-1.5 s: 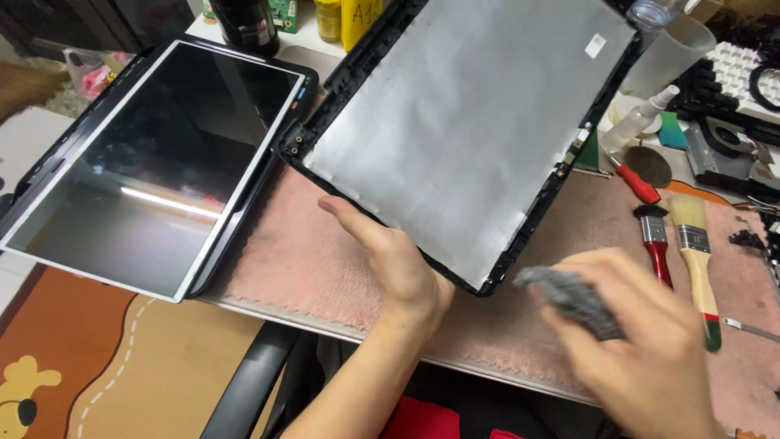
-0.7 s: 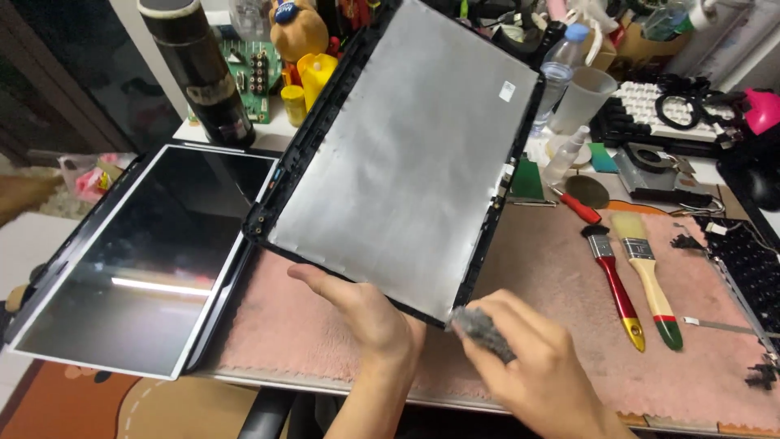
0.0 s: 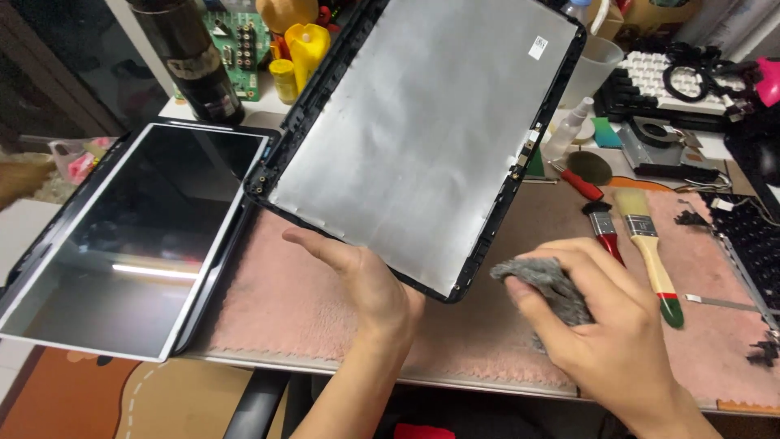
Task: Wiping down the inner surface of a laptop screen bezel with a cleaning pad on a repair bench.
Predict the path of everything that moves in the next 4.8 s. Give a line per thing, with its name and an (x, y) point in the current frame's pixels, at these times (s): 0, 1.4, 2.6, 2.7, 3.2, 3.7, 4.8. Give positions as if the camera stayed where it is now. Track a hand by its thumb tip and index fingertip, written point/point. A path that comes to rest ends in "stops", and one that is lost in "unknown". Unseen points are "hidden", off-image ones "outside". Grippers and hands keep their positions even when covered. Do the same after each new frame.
black laptop lid with silver foil lining: (418, 122) (405, 152) (436, 163) (441, 164) (450, 159) (456, 161) (465, 187)
gray cleaning cloth: (548, 288) (512, 299) (531, 294) (523, 307) (535, 299) (548, 295) (531, 328)
left hand: (288, 235)/(338, 173) (316, 280)/(310, 259) (316, 267)/(361, 196) (320, 259)/(367, 192) (336, 268)/(369, 215) (334, 271)/(364, 206) (328, 263)/(371, 206)
right hand: (515, 281)/(519, 271) (499, 309)/(487, 296) (506, 292)/(513, 290) (508, 300)/(513, 297) (523, 297)/(528, 293) (527, 291)/(534, 288) (571, 311)/(529, 301)

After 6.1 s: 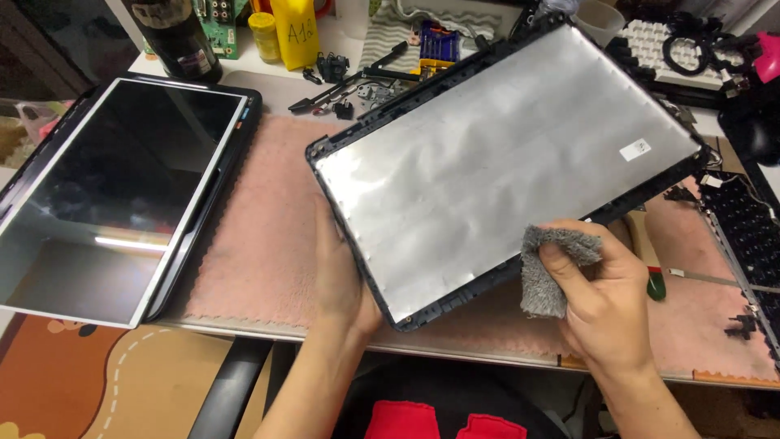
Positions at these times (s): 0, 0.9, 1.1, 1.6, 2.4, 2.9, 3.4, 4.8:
black laptop lid with silver foil lining: (500, 173) (499, 158) (460, 154) (413, 130) (414, 144) (412, 141) (406, 151) (382, 142)
gray cleaning cloth: (548, 265) (541, 276) (538, 298) (483, 282) (543, 258) (496, 261) (496, 266) (495, 254)
left hand: (318, 191)/(401, 171) (346, 236)/(462, 213) (360, 249)/(429, 205) (419, 302)/(466, 245) (387, 269)/(405, 199) (400, 283)/(421, 230) (400, 293)/(421, 237) (386, 294)/(403, 290)
right hand: (546, 246)/(546, 230) (536, 256)/(531, 241) (517, 283)/(512, 269) (466, 285)/(477, 279) (516, 245)/(522, 237) (490, 263)/(490, 246) (487, 269)/(489, 251) (490, 250)/(488, 244)

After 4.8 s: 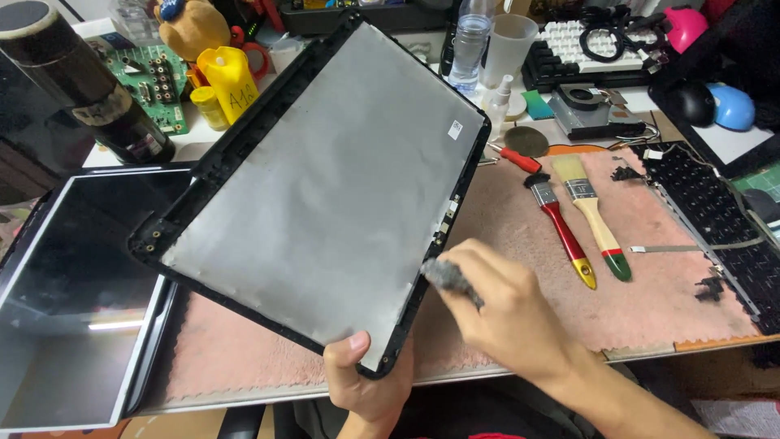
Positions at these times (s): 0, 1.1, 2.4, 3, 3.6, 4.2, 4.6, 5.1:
black laptop lid with silver foil lining: (327, 193) (423, 179) (329, 208) (336, 216) (401, 200) (379, 230) (322, 259) (304, 262)
gray cleaning cloth: (451, 278) (527, 238) (445, 289) (442, 290) (558, 239) (512, 282) (501, 286) (470, 284)
left hand: (359, 338)/(376, 329) (289, 305)/(334, 242) (420, 296)/(421, 271) (428, 296)/(437, 297) (378, 280)/(435, 285) (434, 301)/(480, 305) (431, 290)/(436, 283) (459, 292)/(477, 284)
right hand: (446, 275)/(442, 270) (524, 216)/(531, 202) (446, 294)/(435, 283) (454, 310)/(446, 295) (564, 219)/(570, 205) (510, 263)/(514, 251) (485, 274)/(486, 260) (479, 286)/(466, 278)

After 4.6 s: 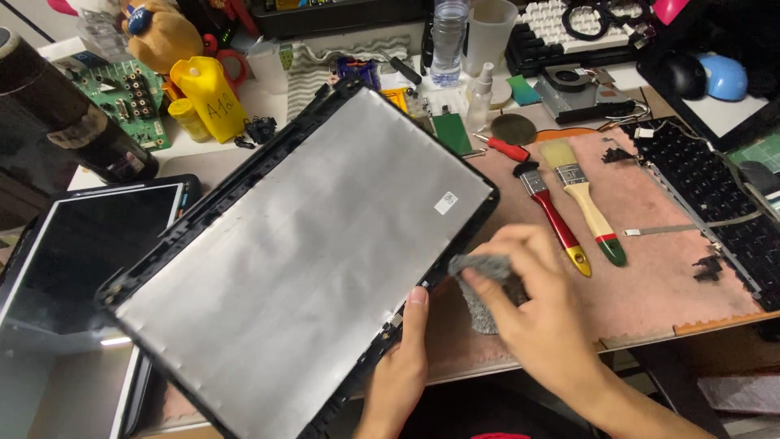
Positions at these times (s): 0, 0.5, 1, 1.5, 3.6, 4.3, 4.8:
black laptop lid with silver foil lining: (307, 268) (287, 274) (275, 273) (274, 272) hidden (338, 261) (368, 237)
gray cleaning cloth: (489, 284) (457, 284) (464, 276) (471, 260) (442, 331) (544, 246) (549, 256)
left hand: (420, 292)/(427, 283) (447, 293)/(466, 282) (459, 266)/(473, 269) (431, 294)/(453, 287) unknown
right hand: (472, 273)/(473, 258) (466, 285)/(452, 279) (477, 269)/(458, 265) (489, 264)/(464, 252) (454, 313)/(427, 317) (533, 244)/(525, 229) (530, 234)/(530, 225)

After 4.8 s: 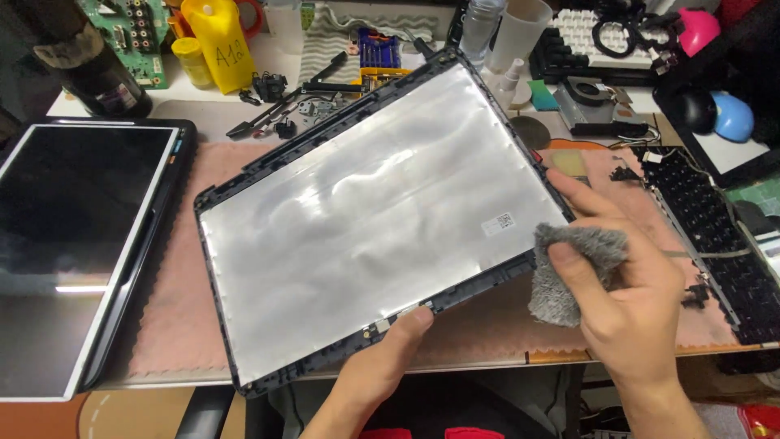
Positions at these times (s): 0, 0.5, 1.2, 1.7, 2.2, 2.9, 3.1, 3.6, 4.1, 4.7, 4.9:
black laptop lid with silver foil lining: (372, 222) (343, 231) (271, 262) (272, 261) (270, 247) (275, 246) (276, 242) (269, 243) (292, 233) (284, 235) (278, 235)
gray cleaning cloth: (569, 268) (560, 268) (512, 287) (509, 289) (512, 291) (510, 279) (510, 275) (497, 290) (533, 270) (519, 263) (517, 265)
left hand: (428, 311)/(417, 334) (434, 295)/(461, 291) (448, 305)/(463, 281) (454, 305)/(456, 334) (453, 302)/(452, 341) (440, 291)/(442, 337) (448, 298)/(448, 342) (439, 291)/(446, 328) (427, 289)/(428, 336) (438, 294)/(429, 342) (439, 294)/(432, 344)
right hand: (554, 243)/(553, 234) (547, 246)/(550, 222) (487, 272)/(491, 265) (485, 268)/(491, 265) (486, 270)/(496, 269) (491, 262)/(493, 254) (487, 261)/(493, 255) (476, 272)/(476, 268) (510, 253)/(508, 242) (490, 263)/(494, 258) (497, 260)/(499, 253)

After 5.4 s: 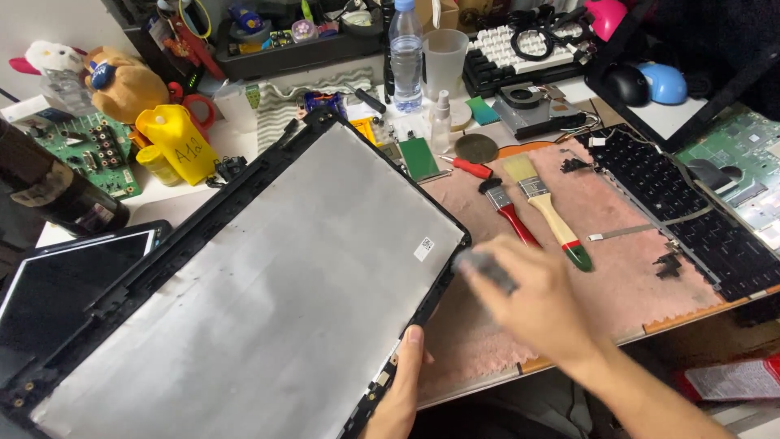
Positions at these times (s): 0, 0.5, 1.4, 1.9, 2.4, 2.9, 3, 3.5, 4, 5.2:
black laptop lid with silver foil lining: (250, 311) (281, 295) (267, 305) (251, 308) (262, 306) (257, 304) (257, 304) (254, 312) (254, 311) (313, 290)
gray cleaning cloth: (486, 271) (535, 253) (495, 261) (489, 266) (478, 267) (478, 268) (475, 273) (489, 257) (478, 273) (506, 269)
left hand: (415, 328)/(417, 380) (409, 330)/(414, 376) (416, 324)/(416, 372) (416, 325)/(423, 367) (419, 328)/(438, 367) (423, 328)/(435, 374) (423, 328)/(434, 373) (419, 324)/(429, 373) (417, 323)/(424, 373) (403, 336)/(407, 383)
right hand: (462, 278)/(460, 268) (509, 243)/(510, 235) (474, 262)/(476, 261) (470, 254)/(474, 260) (504, 251)/(465, 256) (505, 268)/(467, 263) (492, 266)/(467, 259) (463, 274)/(468, 266) (457, 269)/(463, 268) (499, 274)/(496, 249)

